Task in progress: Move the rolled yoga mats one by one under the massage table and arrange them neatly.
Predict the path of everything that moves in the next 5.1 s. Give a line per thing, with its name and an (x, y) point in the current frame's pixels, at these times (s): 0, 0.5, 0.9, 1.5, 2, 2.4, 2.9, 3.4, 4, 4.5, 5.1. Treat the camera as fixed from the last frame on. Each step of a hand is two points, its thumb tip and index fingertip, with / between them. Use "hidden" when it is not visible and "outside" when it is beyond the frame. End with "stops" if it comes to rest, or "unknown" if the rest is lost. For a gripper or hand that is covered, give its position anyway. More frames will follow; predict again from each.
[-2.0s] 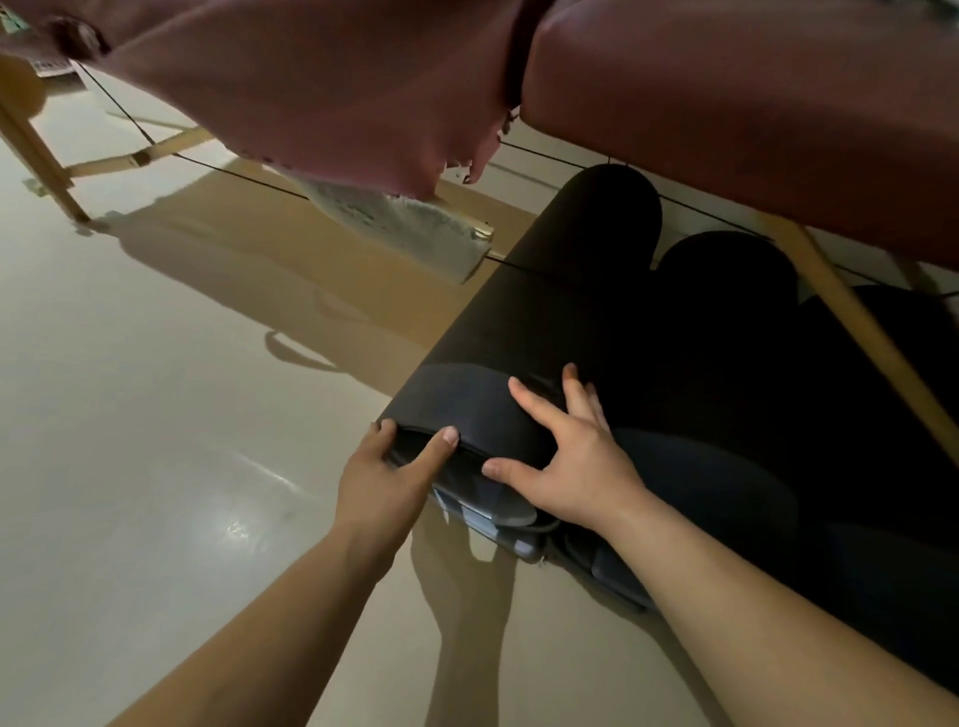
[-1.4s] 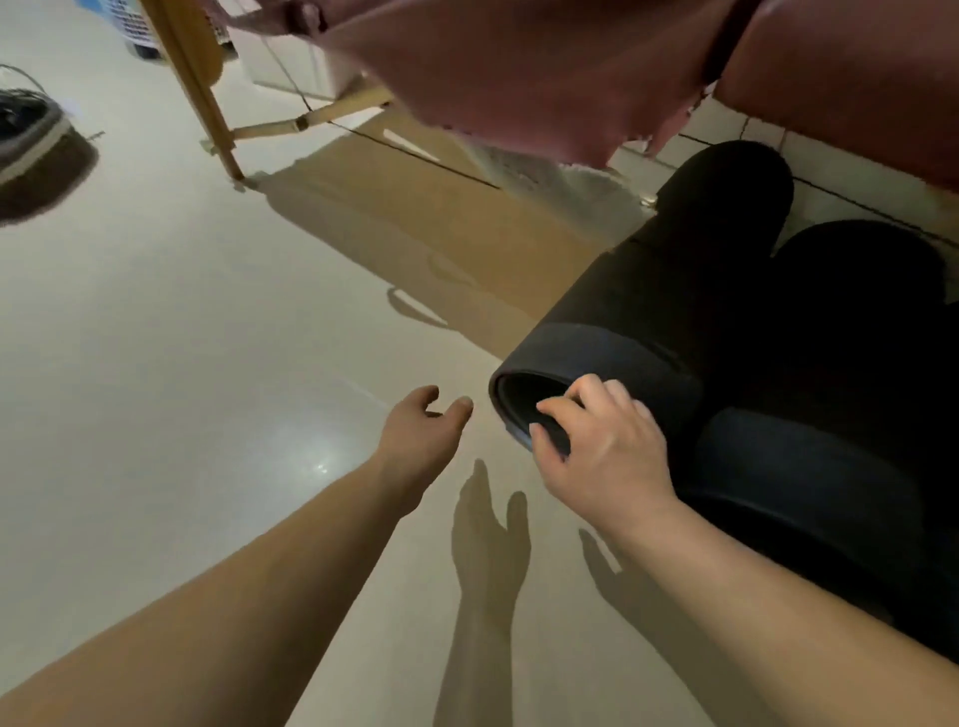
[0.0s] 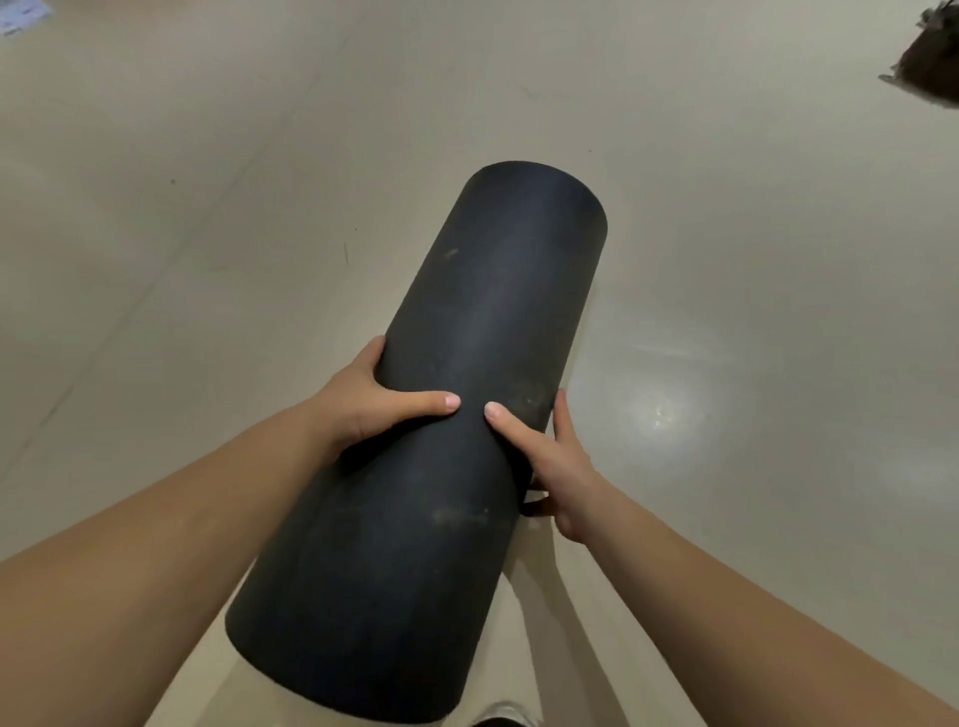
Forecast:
rolled black yoga mat: (450, 412) (751, 427) (813, 471) outside outside outside outside outside outside outside outside
left hand: (460, 400)/(415, 353) (799, 390)/(665, 332) (795, 436)/(701, 387) outside outside outside outside outside outside outside outside
right hand: (483, 404)/(543, 385) (862, 417)/(849, 414) (918, 455)/outside outside outside outside outside outside outside outside outside

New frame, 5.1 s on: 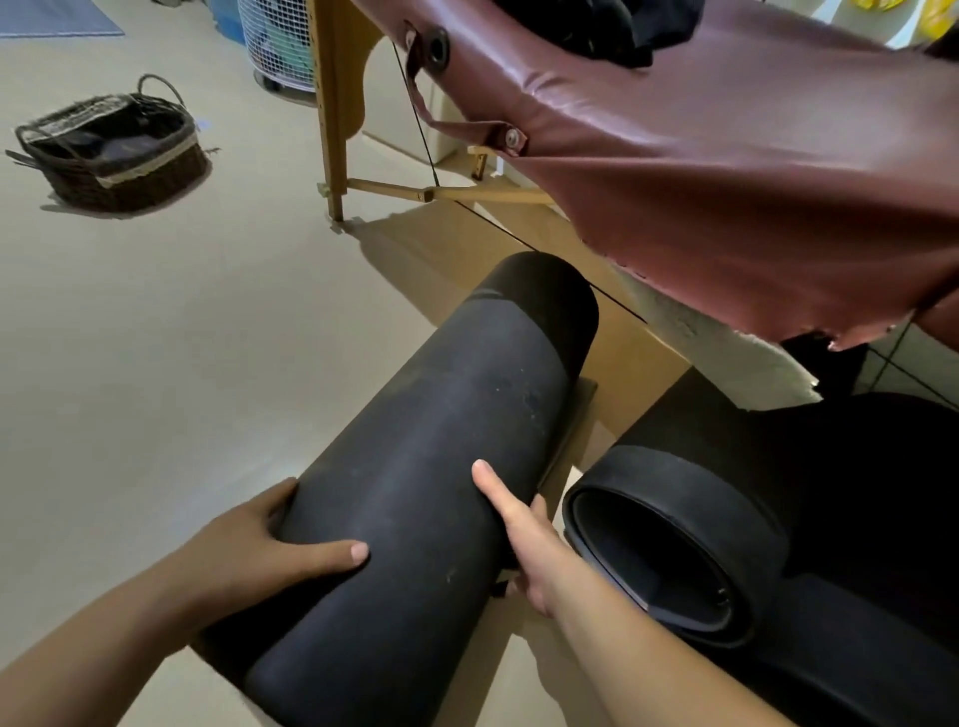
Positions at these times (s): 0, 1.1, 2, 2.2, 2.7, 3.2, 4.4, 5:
rolled black yoga mat: (435, 480) (423, 483) (519, 390) (525, 387) (587, 350) (596, 348) (610, 357) (603, 367)
left hand: (380, 548)/(344, 486) (377, 549)/(327, 438) (420, 443)/(380, 398) (401, 446)/(394, 452) (510, 418)/(502, 379) (514, 474)/(516, 408) (588, 514)/(589, 472) (637, 543)/(611, 502)
right hand: (474, 462)/(513, 474) (486, 375)/(523, 352) (457, 447)/(468, 404) (437, 525)/(455, 426) (530, 433)/(543, 363) (539, 425)/(558, 362) (641, 514)/(652, 483) (687, 557)/(693, 525)

